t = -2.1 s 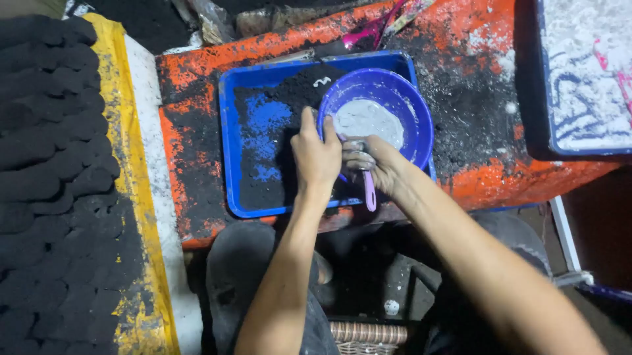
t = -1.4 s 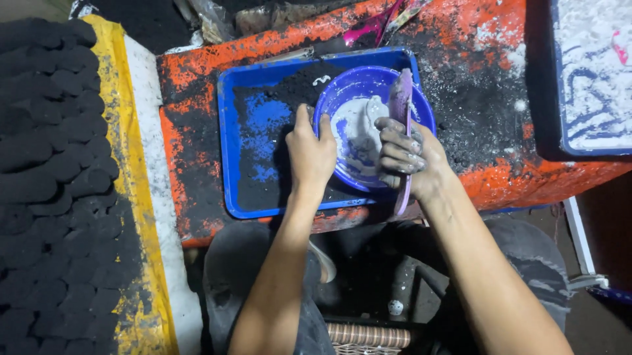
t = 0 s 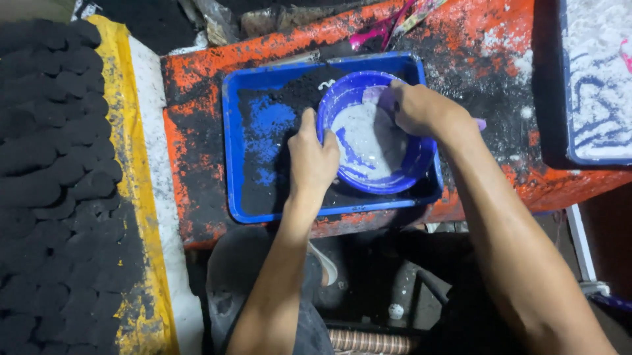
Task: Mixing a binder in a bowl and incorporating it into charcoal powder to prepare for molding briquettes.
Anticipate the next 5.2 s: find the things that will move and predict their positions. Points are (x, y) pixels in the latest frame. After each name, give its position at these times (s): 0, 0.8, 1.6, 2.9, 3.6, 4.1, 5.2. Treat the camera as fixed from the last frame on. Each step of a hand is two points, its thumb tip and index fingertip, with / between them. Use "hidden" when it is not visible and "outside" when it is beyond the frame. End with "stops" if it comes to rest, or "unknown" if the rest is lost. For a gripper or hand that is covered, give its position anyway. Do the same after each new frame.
purple plastic bowl: (376, 132) (374, 134) (375, 131) (377, 141) (324, 82) (319, 75) (303, 69)
lilac plastic spoon: (420, 108) (412, 116) (434, 115) (453, 139) (412, 40) (398, 29) (372, 28)
left hand: (329, 132)/(319, 111) (327, 128)/(318, 117) (329, 124)/(318, 112) (328, 134)/(318, 121) (276, 114)/(270, 112) (270, 108)/(262, 105) (251, 102)/(234, 95)
right hand: (400, 111)/(395, 98) (386, 121)/(381, 117) (400, 124)/(412, 109) (414, 138)/(430, 143) (372, 139)/(367, 131) (357, 183)/(343, 154) (310, 190)/(303, 187)

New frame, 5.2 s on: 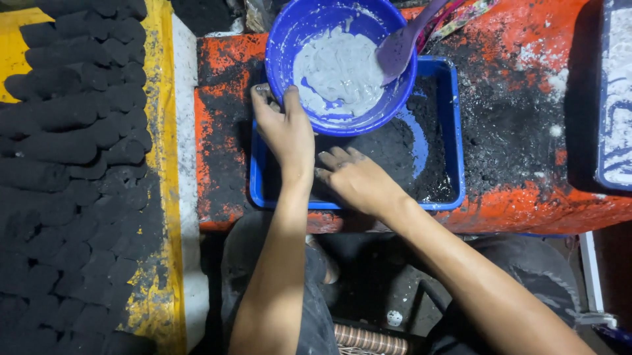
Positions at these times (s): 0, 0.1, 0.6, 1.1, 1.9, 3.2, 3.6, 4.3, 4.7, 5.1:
purple plastic bowl: (341, 61) (342, 61) (343, 61) (357, 79) (414, 109) (383, 114) stops
lilac plastic spoon: (417, 27) (418, 27) (424, 28) (445, 51) (512, 104) (443, 69) stops
left hand: (290, 86)/(273, 77) (291, 86)/(272, 78) (290, 86)/(270, 78) (312, 94)/(303, 95) (366, 108)/(358, 105) unknown
right hand: (333, 182)/(325, 179) (333, 182)/(329, 182) (333, 177)/(326, 171) (467, 119)/(459, 105) (414, 94)/(408, 82) (388, 152)/(391, 131) (391, 157)/(388, 126) (302, 148)/(297, 128) (287, 193)/(272, 183) (294, 176)/(294, 177)

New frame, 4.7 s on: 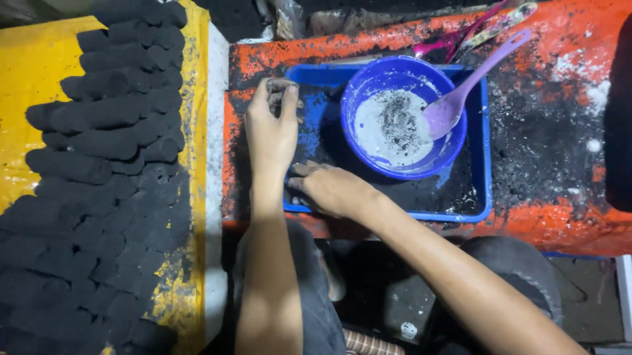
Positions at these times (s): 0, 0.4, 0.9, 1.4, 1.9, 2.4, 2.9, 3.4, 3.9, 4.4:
purple plastic bowl: (404, 117) (404, 117) (404, 117) (405, 118) (405, 119) (407, 121) (405, 122) (410, 123) (421, 124) (425, 123)
left hand: (291, 89)/(294, 88) (308, 91)/(309, 88) (345, 96)/(335, 95) (351, 115)/(339, 101) (353, 116)/(338, 98) (356, 117)/(343, 97) (348, 118)/(335, 103) (361, 115)/(346, 96) (375, 113)/(366, 93) (382, 113)/(372, 93)
right hand: (309, 197)/(294, 186) (315, 179)/(315, 181) (395, 113)/(389, 99) (379, 156)/(375, 117) (382, 156)/(387, 111) (392, 133)/(396, 106) (390, 174)/(390, 166) (421, 170)/(401, 124) (424, 175)/(413, 163) (448, 142)/(437, 123)

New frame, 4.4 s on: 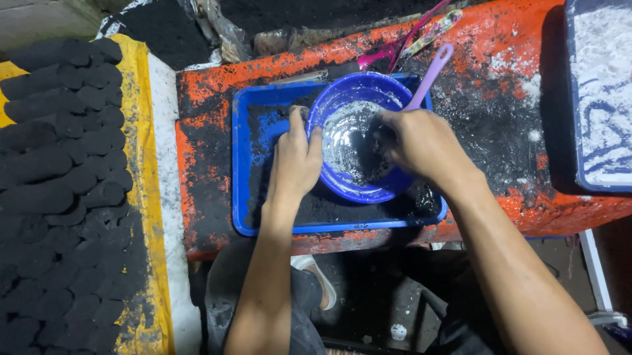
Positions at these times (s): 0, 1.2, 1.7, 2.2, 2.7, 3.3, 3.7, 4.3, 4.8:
purple plastic bowl: (366, 137) (366, 137) (370, 142) (369, 161) (367, 170) (368, 168) stops
lilac plastic spoon: (419, 98) (419, 98) (419, 98) (419, 98) (410, 176) (457, 198) (447, 188) (440, 178) (431, 172)
left hand: (323, 132)/(313, 112) (323, 132)/(312, 110) (325, 134)/(318, 112) (326, 172)/(306, 149) (318, 181)/(301, 161) (317, 168)/(298, 148) (319, 177)/(305, 155) (337, 190)/(314, 156) (336, 182)/(313, 153)
right hand: (395, 150)/(383, 133) (377, 135)/(375, 127) (410, 141)/(398, 108) (408, 117)/(414, 105) (392, 163)/(393, 139) (466, 192)/(471, 181) (435, 190)/(446, 167) (434, 160)/(435, 163) (415, 151)/(416, 156)

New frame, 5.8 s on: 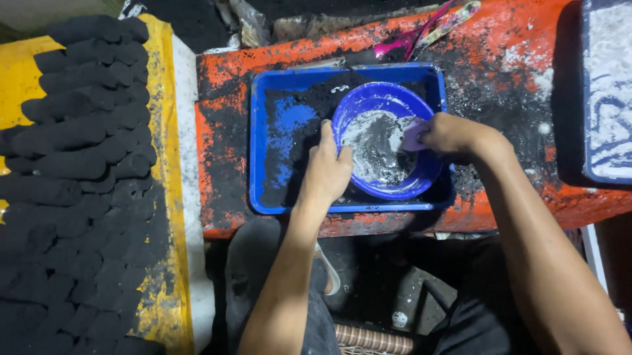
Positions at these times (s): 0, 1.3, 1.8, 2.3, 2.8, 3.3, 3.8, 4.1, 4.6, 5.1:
lilac plastic spoon: (450, 140) (459, 153) (472, 135) (464, 133) (467, 135) (469, 134) (465, 132) (456, 133) (442, 132) (443, 127)
right hand: (424, 140)/(429, 146) (426, 142)/(428, 122) (425, 133)/(431, 122) (414, 134)/(431, 129) (423, 120)/(421, 112) (416, 125)/(434, 123) (418, 139)/(427, 115) (422, 116)/(423, 114) (401, 117)/(411, 118) (400, 135)/(416, 119)

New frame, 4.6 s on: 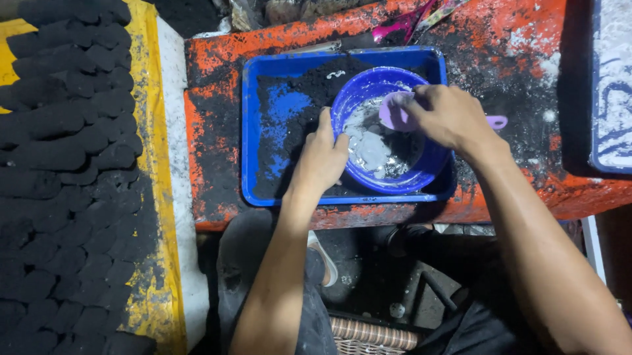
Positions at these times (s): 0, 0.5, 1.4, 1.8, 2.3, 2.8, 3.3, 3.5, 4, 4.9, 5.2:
lilac plastic spoon: (441, 117) (443, 113) (436, 158) (443, 149) (443, 162) (436, 127) (456, 172) (462, 130) (429, 156) (447, 167) (459, 137)
right hand: (398, 102)/(409, 104) (397, 121)/(415, 105) (394, 166)/(398, 157) (401, 169)/(390, 122) (423, 183)/(418, 174) (408, 110)/(416, 106) (408, 174)/(412, 169) (434, 123)/(435, 101) (395, 147)/(395, 140) (417, 159)/(418, 160) (429, 126)/(429, 125)

